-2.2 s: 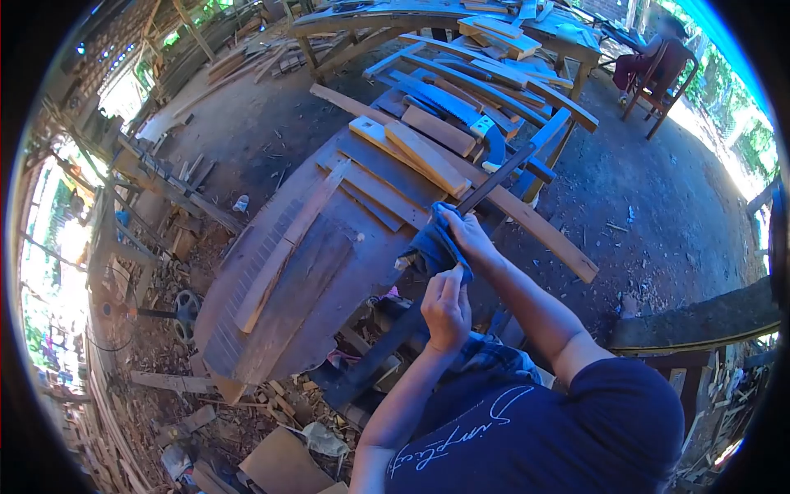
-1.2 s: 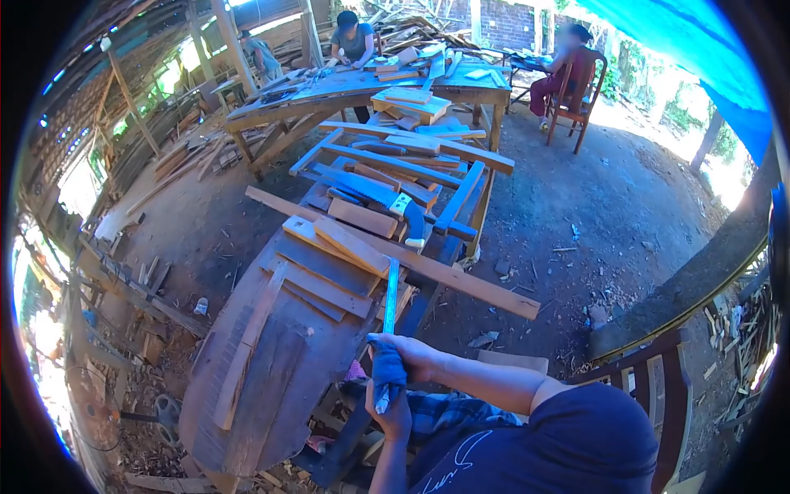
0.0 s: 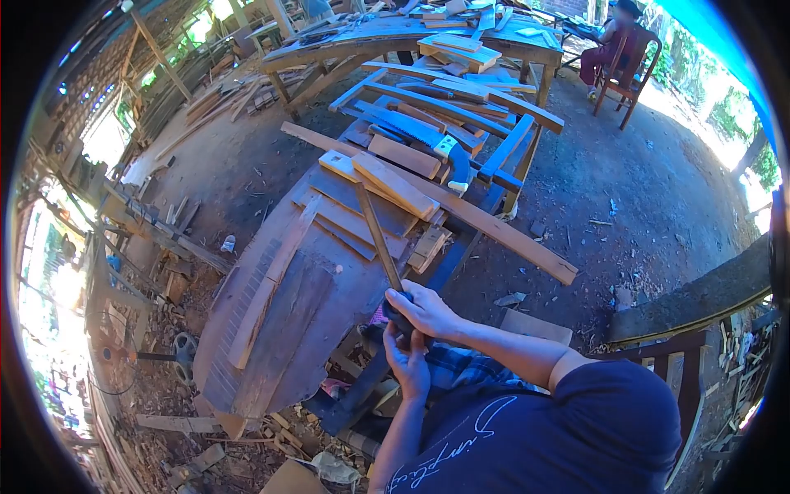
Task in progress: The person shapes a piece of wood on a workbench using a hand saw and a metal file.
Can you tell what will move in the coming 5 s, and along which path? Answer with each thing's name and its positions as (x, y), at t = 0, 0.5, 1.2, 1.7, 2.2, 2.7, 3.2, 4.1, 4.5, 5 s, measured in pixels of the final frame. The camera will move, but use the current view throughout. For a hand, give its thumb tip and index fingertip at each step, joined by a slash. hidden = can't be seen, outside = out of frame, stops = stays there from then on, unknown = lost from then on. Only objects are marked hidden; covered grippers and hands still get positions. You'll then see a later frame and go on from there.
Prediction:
metal file with cloth-wrapped handle: (384, 256) (373, 251) (386, 275) (376, 256) (369, 273) (380, 257) (384, 255) stops
left hand: (419, 330)/(400, 317) (409, 326)/(394, 314) (414, 321)/(400, 306) (408, 336)/(398, 329) (407, 403)/(403, 398) (380, 442)/(374, 440) (381, 434)/(377, 434) (430, 369)/(420, 367) (431, 384)/(428, 379) (418, 391)/(409, 379)
right hand: (388, 294)/(397, 300) (389, 309)/(392, 303) (415, 288)/(383, 309) (402, 292)/(393, 299) (400, 304)/(397, 305) (407, 286)/(405, 292) (413, 283)/(408, 289) stops

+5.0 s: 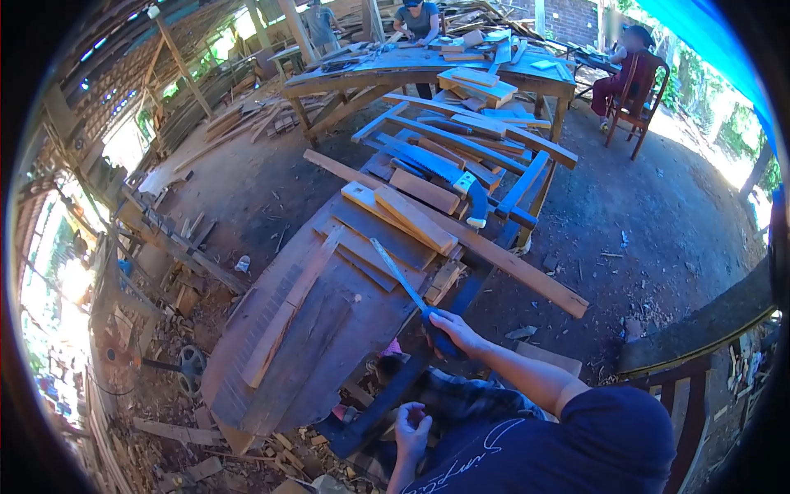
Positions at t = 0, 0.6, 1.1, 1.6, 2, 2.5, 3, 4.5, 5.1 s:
metal file with cloth-wrapped handle: (406, 285) (407, 291) (410, 286) (411, 290) (407, 288) (406, 291) (407, 291) (390, 285) (375, 294)
narrow wooden plank with a jagged end: (293, 303) (293, 303) (293, 303) (293, 303) (293, 303) (293, 303) (293, 303) (296, 302) (305, 291)
left hand: (430, 418)/(421, 407) (407, 378)/(415, 390) (355, 359)/(358, 370) (301, 331)/(293, 329) (299, 313)/(280, 303) (293, 308)/(285, 296) (293, 308)/(280, 297) (292, 307)/(278, 299) (303, 295)/(285, 289)
right hand: (433, 313)/(425, 320) (435, 312)/(427, 323) (440, 306)/(429, 324) (438, 309)/(430, 328) (437, 310)/(427, 326) (436, 311)/(428, 326) (435, 311)/(426, 324) (431, 310)/(426, 333) (417, 325)/(410, 321)

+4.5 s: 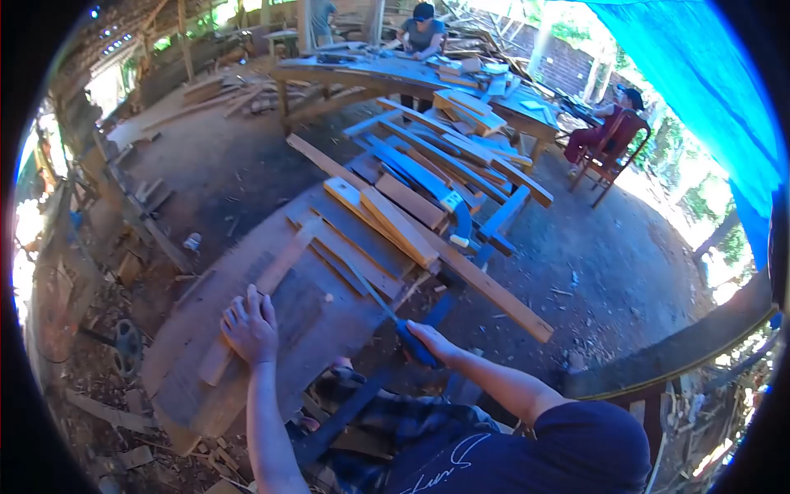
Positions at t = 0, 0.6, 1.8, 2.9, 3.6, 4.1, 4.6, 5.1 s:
metal file with cloth-wrapped handle: (370, 289) (360, 296) (291, 287) (277, 271) (284, 277) (271, 269) (274, 267) (283, 271)
narrow wooden plank with a jagged end: (260, 293) (271, 282) (278, 285) (275, 281) stops
left hand: (264, 297)/(249, 286) (276, 286)/(257, 276) (279, 290)/(264, 281) (281, 283)/(263, 277) (279, 284)/(262, 277) (280, 283)/(263, 276) (284, 278)/(265, 273) (279, 283)/(260, 277)
right hand: (411, 320)/(401, 342) (402, 333)/(389, 328) (327, 321)/(314, 300) (308, 306)/(300, 285) (326, 317)/(314, 293) (311, 304)/(300, 283) (307, 301)/(295, 283) (315, 308)/(307, 287)

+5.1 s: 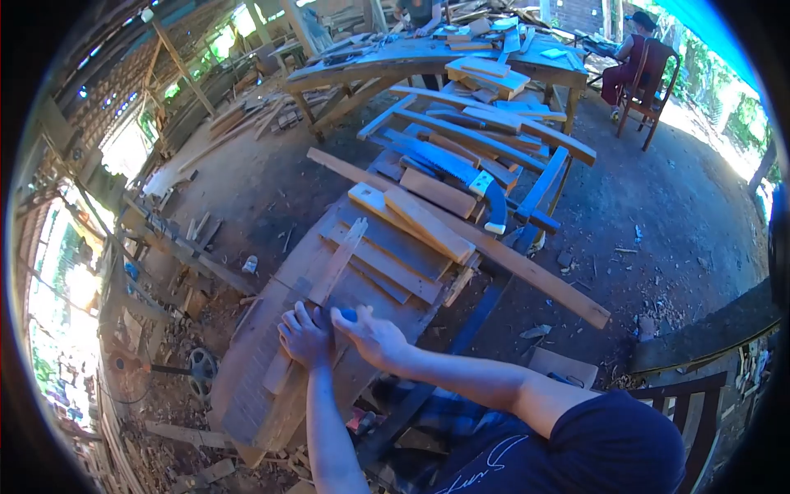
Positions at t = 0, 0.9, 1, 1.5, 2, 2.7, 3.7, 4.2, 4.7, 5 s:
metal file with cloth-wrapped handle: (309, 300) (328, 311) (339, 318) (324, 309) (308, 301) (332, 310) (310, 302) (302, 299) (356, 327) (367, 334)
right hand: (346, 329)/(334, 312) (367, 346)/(354, 324) (373, 349)/(361, 328) (364, 339)/(350, 320) (345, 330)/(333, 310) (371, 343)/(357, 324) (343, 326)/(329, 309) (342, 326)/(329, 309) (402, 361)/(398, 332) (411, 367)/(412, 340)

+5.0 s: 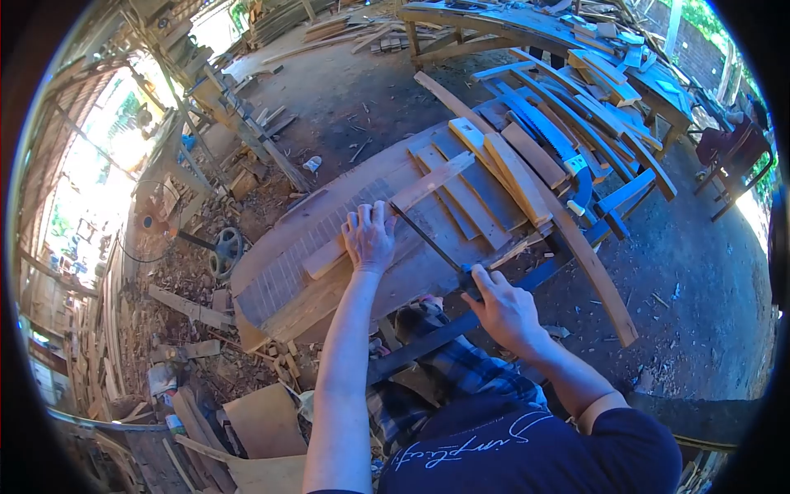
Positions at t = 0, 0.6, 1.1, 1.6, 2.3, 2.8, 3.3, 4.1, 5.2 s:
metal file with cloth-wrapped handle: (438, 249) (463, 218) (400, 198) (392, 199) (382, 195) (380, 185) (380, 185) (379, 187) (407, 220)
left hand: (393, 219)/(380, 207) (384, 200)/(378, 201) (371, 189)/(370, 193) (371, 192)/(367, 197) stops
right hand: (467, 297)/(479, 271) (494, 284)/(505, 257) (424, 244)/(435, 222) (417, 245)/(426, 223) (412, 234)/(414, 219) (404, 226)/(408, 208) (403, 223)/(407, 207) (412, 223)/(410, 210) (441, 270)/(445, 247)

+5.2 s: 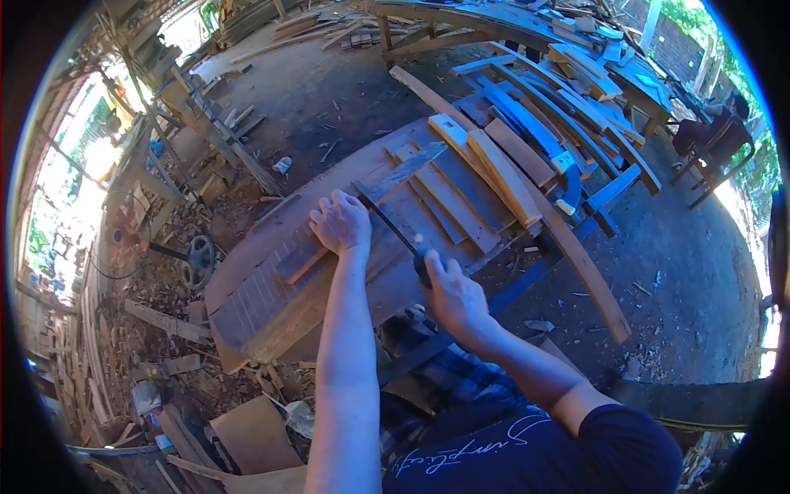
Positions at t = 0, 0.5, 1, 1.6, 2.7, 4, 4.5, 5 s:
metal file with cloth-wrapped handle: (393, 228) (389, 221) (370, 159) (485, 189) (487, 211) stops
left hand: (344, 196)/(341, 203) (350, 199)/(345, 204) (345, 196)/(341, 202) (349, 191)/(343, 203) (372, 215)/(355, 209) stops
right hand: (432, 281)/(435, 256) (414, 268)/(416, 244) (390, 216)/(404, 190) (488, 253)/(501, 230) (490, 275)/(504, 252) (487, 284)/(504, 257) stops

